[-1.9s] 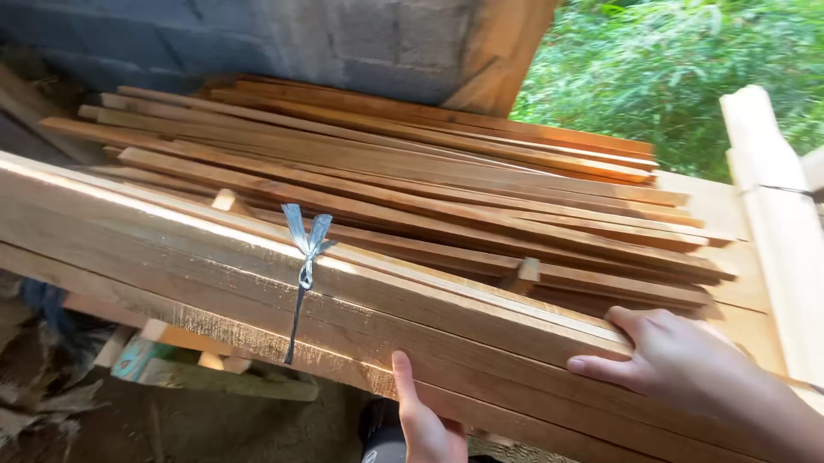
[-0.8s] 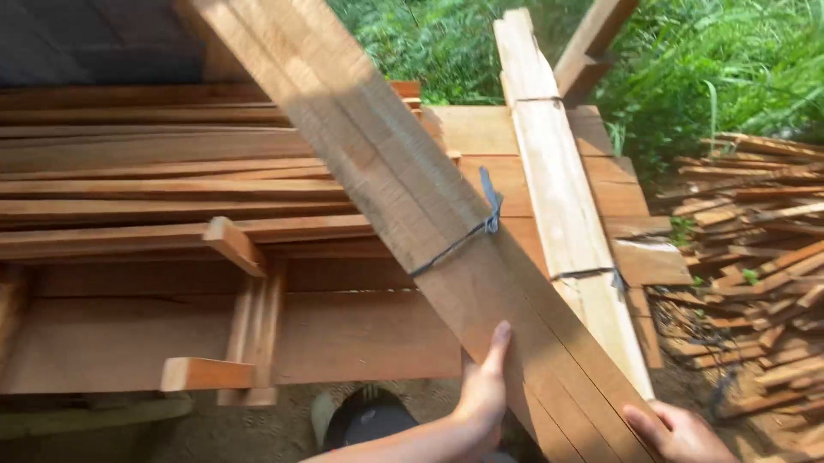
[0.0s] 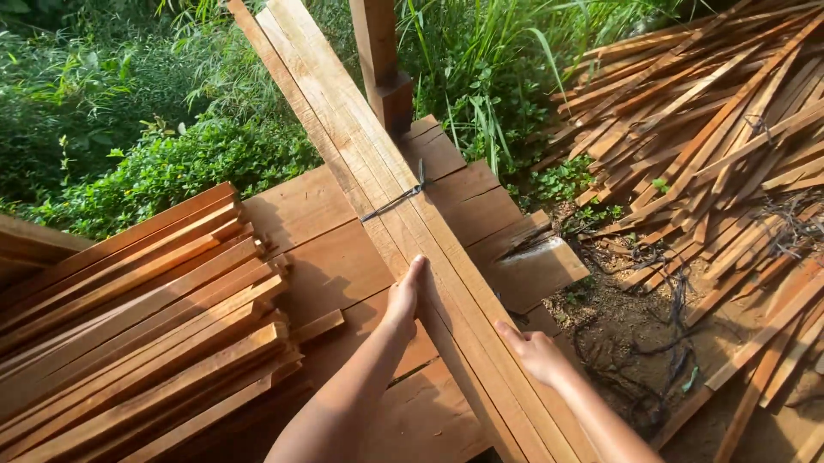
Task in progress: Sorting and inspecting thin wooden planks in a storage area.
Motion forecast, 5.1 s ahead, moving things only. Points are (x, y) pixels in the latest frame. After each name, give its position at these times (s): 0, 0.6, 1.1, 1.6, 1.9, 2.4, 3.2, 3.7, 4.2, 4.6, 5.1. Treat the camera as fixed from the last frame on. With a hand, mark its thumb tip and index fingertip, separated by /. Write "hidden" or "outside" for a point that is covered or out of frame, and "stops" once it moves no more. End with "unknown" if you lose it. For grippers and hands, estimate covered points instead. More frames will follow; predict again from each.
tied bundle of wooden planks: (463, 315) (434, 277) (441, 289) (443, 297) (446, 285) (453, 285) (457, 280) (254, 175) stops
left hand: (419, 260)/(424, 276) (401, 218)/(389, 249) (394, 241)/(379, 252) (458, 398)/(456, 389) (482, 371)/(470, 369) (497, 382)/(482, 377) (500, 380)/(490, 372) (469, 392)/(446, 370) outside outside outside
right hand: (500, 326)/(528, 359) (462, 281)/(479, 309) (472, 273)/(491, 289) (529, 348)/(522, 345) (535, 360)/(539, 353) (544, 368)/(537, 357) (551, 360)/(548, 348) (568, 367)/(578, 334) outside/(387, 452) outside outside

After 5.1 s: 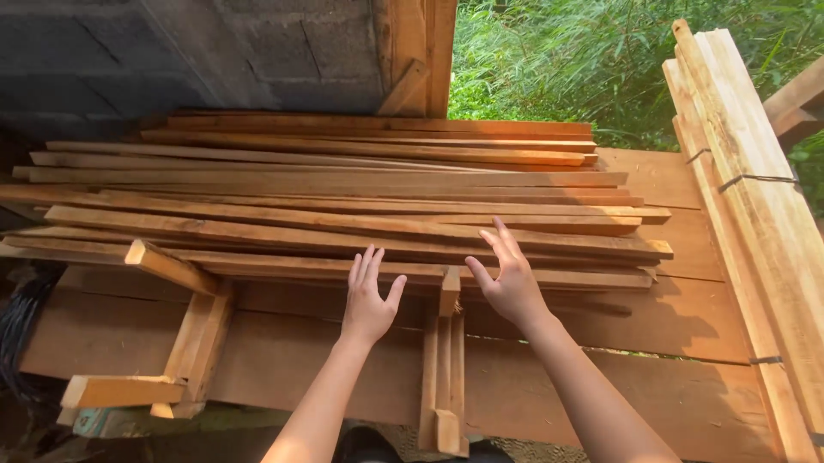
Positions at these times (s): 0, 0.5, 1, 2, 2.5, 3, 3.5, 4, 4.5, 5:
thin plank with dark bark edge: hidden (395, 228) (395, 228) (381, 229) (323, 301) (353, 328) (362, 320) (352, 376) (348, 399) (348, 396)
left hand: (404, 278)/(383, 250) (322, 271)/(306, 235) (312, 280)/(297, 241) (298, 223)/(294, 213) (205, 287)/(202, 271) (274, 329)/(269, 315) (301, 332)/(299, 306) (282, 376)/(277, 356) (287, 397)/(287, 382) (284, 398)/(287, 378)
right hand: (467, 261)/(480, 230) (389, 275)/(405, 246) (383, 251)/(400, 232) (399, 221)/(411, 210) (359, 297)/(375, 291) (364, 334)/(372, 319) (363, 326)/(383, 313) (348, 383)/(370, 364) (353, 405)/(384, 393) (359, 402)/(367, 382)

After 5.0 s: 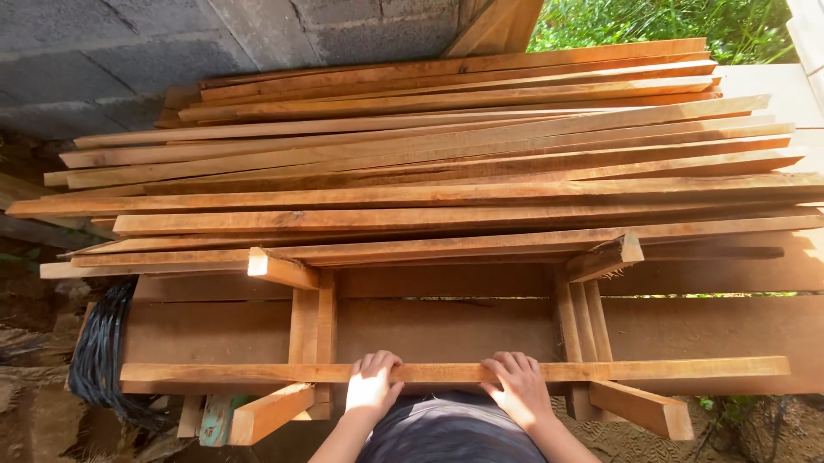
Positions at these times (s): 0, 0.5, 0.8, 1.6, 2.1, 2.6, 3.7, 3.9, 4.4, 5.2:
thin reddish-brown plank: hidden hidden hidden hidden hidden (439, 180) (437, 192) (436, 192) (438, 191) (430, 195)
left hand: (398, 386)/(398, 366) (412, 382)/(392, 368) (397, 385)/(390, 369) (412, 380)/(404, 364) (417, 380)/(406, 363) (414, 373)/(404, 373) (392, 203)/(375, 186) (390, 208)/(377, 193) (390, 204)/(376, 194) (377, 135)/(370, 120)
right hand: (481, 382)/(486, 361) (475, 384)/(497, 369) (480, 384)/(493, 369) (465, 382)/(485, 365) (469, 380)/(495, 375) (464, 379)/(489, 377) (472, 195)/(488, 175) (473, 196)/(488, 178) (472, 194)/(480, 183) (499, 128)/(505, 106)

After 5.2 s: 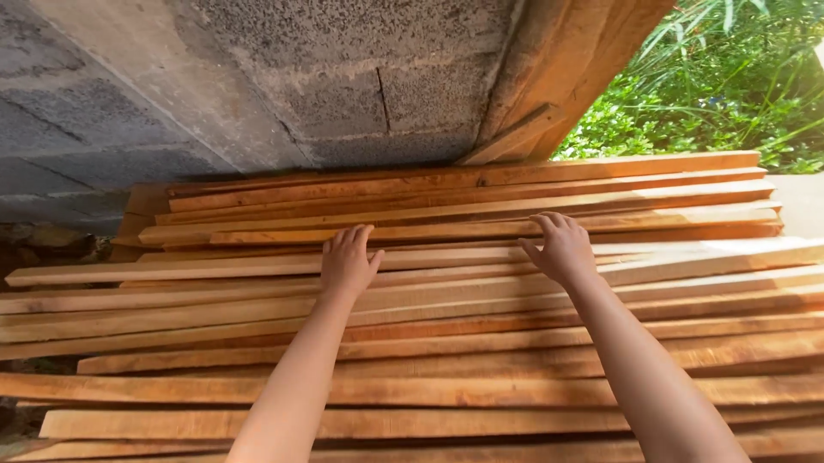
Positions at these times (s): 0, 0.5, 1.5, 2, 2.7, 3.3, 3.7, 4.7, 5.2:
thin golden-brown plank: (489, 229) (478, 268) (494, 318) stops
thin straight orange-brown plank: (457, 210) (457, 210) (457, 209) (451, 194) (458, 310) outside outside outside outside
left hand: (379, 252)/(371, 230) (361, 283)/(357, 275) (391, 224)/(367, 197) (384, 225)/(374, 200) (368, 325)/(373, 305) outside outside outside outside
right hand: (526, 243)/(532, 217) (558, 279)/(560, 265) (504, 218)/(520, 181) (503, 221)/(514, 192) (562, 326)/(549, 292) outside outside outside outside

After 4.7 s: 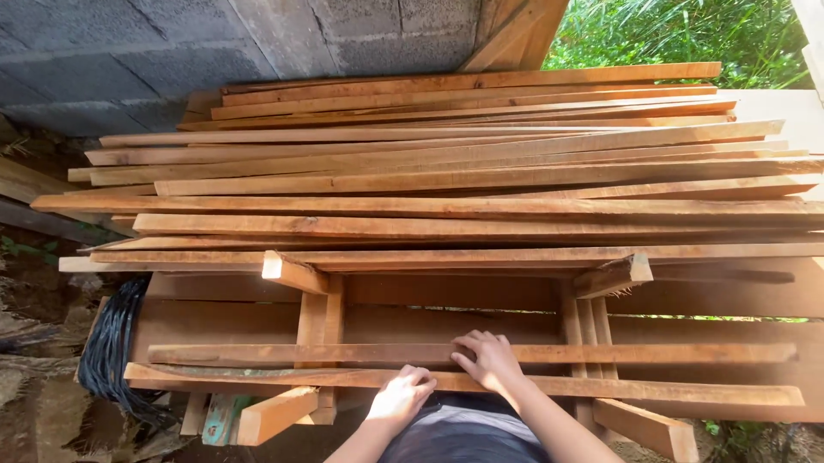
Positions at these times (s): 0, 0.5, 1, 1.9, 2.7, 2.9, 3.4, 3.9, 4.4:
thin plank with dark bark edge: (457, 382) (457, 385) (453, 382) (451, 381) (439, 312) (454, 323) (463, 318) stops
thin straight orange-brown plank: (466, 354) (470, 363) (466, 354) (464, 362) (464, 367) (464, 367) (467, 382) (464, 377) (461, 386)
left hand: (430, 392)/(434, 384) (434, 390)/(435, 385) (432, 390)/(433, 386) (402, 376)/(410, 344) (403, 325)/(413, 302) (420, 342)/(422, 328) (416, 392)/(412, 368) (423, 389)/(412, 358) (420, 380)/(410, 381)
right hand: (454, 357)/(456, 345) (455, 372)/(466, 356) (454, 360)/(461, 344) (481, 386)/(465, 344) (481, 328)/(471, 306) (470, 338)/(471, 322) (491, 396)/(494, 373) (471, 389)/(485, 363) (468, 381)/(482, 380)

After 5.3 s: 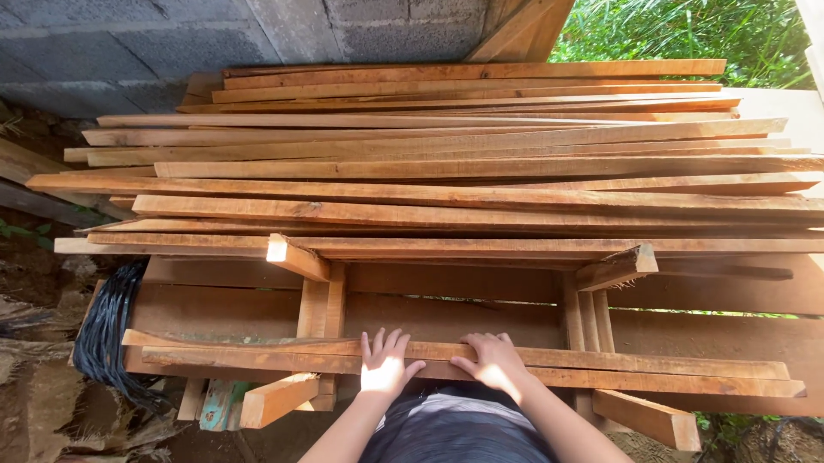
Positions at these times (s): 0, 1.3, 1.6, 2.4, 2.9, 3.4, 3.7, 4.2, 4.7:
left hand: (423, 365)/(404, 337) (424, 367)/(411, 333) (425, 362)/(413, 336) (423, 367)/(409, 337) (423, 366)/(411, 336) (424, 367)/(412, 344) (420, 370)/(409, 348) (423, 351)/(410, 354) (420, 120)/(404, 108)
right hand: (452, 360)/(463, 343) (461, 370)/(476, 348) (463, 355)/(473, 342) (455, 370)/(478, 354) (454, 359)/(462, 339) (448, 362)/(474, 355) (440, 366)/(474, 361) (467, 286)/(469, 291) (478, 126)/(494, 112)

